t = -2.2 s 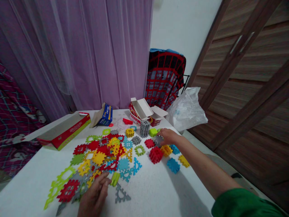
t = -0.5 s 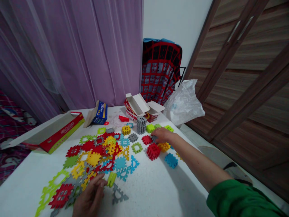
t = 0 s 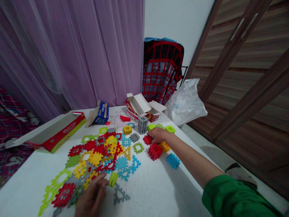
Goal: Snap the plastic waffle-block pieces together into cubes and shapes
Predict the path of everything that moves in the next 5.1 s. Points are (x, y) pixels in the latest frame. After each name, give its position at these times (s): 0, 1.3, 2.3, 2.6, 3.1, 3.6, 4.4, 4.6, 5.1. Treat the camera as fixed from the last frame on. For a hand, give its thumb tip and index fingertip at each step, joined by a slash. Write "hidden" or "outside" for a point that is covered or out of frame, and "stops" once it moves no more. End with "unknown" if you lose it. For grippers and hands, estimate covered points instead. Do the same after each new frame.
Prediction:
right hand: (153, 143)/(148, 136) (151, 145)/(145, 137) (150, 146)/(146, 138) (150, 146)/(146, 138) (158, 133)/(154, 132) (160, 138)/(153, 134) (161, 137)/(152, 133) (161, 137)/(152, 133) (161, 135)/(153, 131)

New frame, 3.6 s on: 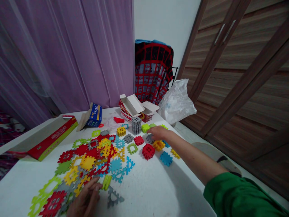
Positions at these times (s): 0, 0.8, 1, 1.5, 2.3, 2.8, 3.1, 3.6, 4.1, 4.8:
left hand: (98, 190)/(98, 182) (98, 190)/(98, 181) (98, 190)/(97, 181) (98, 189)/(98, 181) (98, 189)/(99, 179) (98, 187)/(99, 179) (98, 188)/(99, 179) (98, 188)/(99, 179) (102, 191)/(104, 183) (102, 191)/(104, 182)
right hand: (153, 138)/(146, 134) (154, 136)/(146, 133) (154, 137)/(146, 133) (154, 134)/(146, 131) (171, 152)/(167, 151) (166, 151)/(164, 152) (165, 151)/(162, 151) (171, 148)/(164, 148) (160, 168)/(154, 164) (146, 152)/(149, 148)

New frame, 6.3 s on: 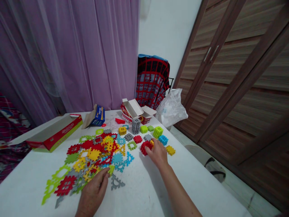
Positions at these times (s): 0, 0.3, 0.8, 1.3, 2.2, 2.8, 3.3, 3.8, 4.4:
right hand: (148, 146)/(151, 140) (158, 150)/(153, 146) (146, 150)/(149, 143) (145, 150)/(150, 143) (154, 151)/(154, 144) (156, 151)/(153, 145) (155, 151)/(153, 144) (155, 154)/(153, 147) (140, 161)/(135, 155)

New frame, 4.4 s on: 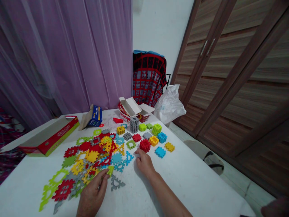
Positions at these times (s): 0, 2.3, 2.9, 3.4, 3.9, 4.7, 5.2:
left hand: (106, 177)/(108, 172) (106, 177)/(107, 171) (107, 177)/(108, 171) (107, 177)/(109, 172) (109, 179)/(112, 174) (110, 180)/(113, 177) (99, 162)/(96, 153)
right hand: (139, 160)/(134, 154) (151, 157)/(148, 148) (148, 162)/(143, 161) (144, 164)/(139, 163) (137, 166)/(132, 164) (130, 164)/(123, 159) (131, 162)/(125, 162)

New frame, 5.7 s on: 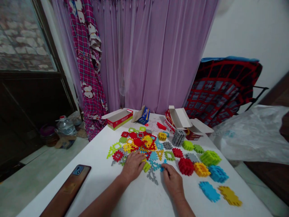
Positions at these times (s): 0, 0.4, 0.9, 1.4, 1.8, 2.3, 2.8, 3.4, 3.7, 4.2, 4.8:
red square waffle piece with window holes: (118, 156) (119, 157) (135, 161) (156, 166) (155, 166) (155, 169) (158, 164) (159, 167) (188, 160) stops
left hand: (143, 162)/(147, 158) (119, 160)/(122, 154) (125, 145)/(125, 146) (153, 159)/(150, 164) (153, 159)/(151, 164) (154, 161)/(152, 164) (156, 165)/(152, 165) (158, 169)/(154, 172) (157, 172)/(156, 179) stops
right hand: (166, 170)/(161, 166) (167, 170)/(163, 166) (168, 170)/(163, 166) (159, 172)/(162, 162) (156, 175)/(159, 160) (155, 176)/(160, 162) (162, 170)/(161, 161) (159, 173)/(161, 160) (185, 165)/(187, 155) (189, 168)/(186, 156) (190, 171)/(186, 155)

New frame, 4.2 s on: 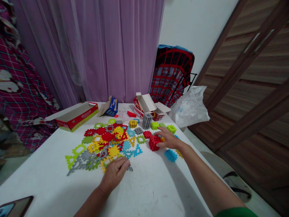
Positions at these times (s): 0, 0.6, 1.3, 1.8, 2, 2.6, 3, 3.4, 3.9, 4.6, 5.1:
solid red square waffle piece: (107, 137) (107, 137) (107, 137) (107, 137) (107, 137) (107, 137) (107, 137) (107, 137) (107, 137) (105, 134) (122, 152)
left hand: (129, 161)/(130, 169) (129, 161)/(130, 169) (129, 161)/(130, 169) (129, 161)/(130, 169) (128, 161)/(129, 169) (128, 161)/(129, 169) (123, 158)/(125, 165) (123, 158)/(125, 165) (117, 151)/(118, 155) (103, 135)/(103, 138) (121, 150)/(120, 153)
right hand: (157, 146)/(154, 136) (158, 147)/(154, 135) (156, 147)/(152, 135) (154, 150)/(146, 140) (154, 150)/(147, 144) (155, 148)/(148, 142) (136, 150)/(132, 151) (137, 155)/(132, 155) (136, 153)/(133, 155) (136, 153)/(133, 155) (130, 159)/(131, 148)

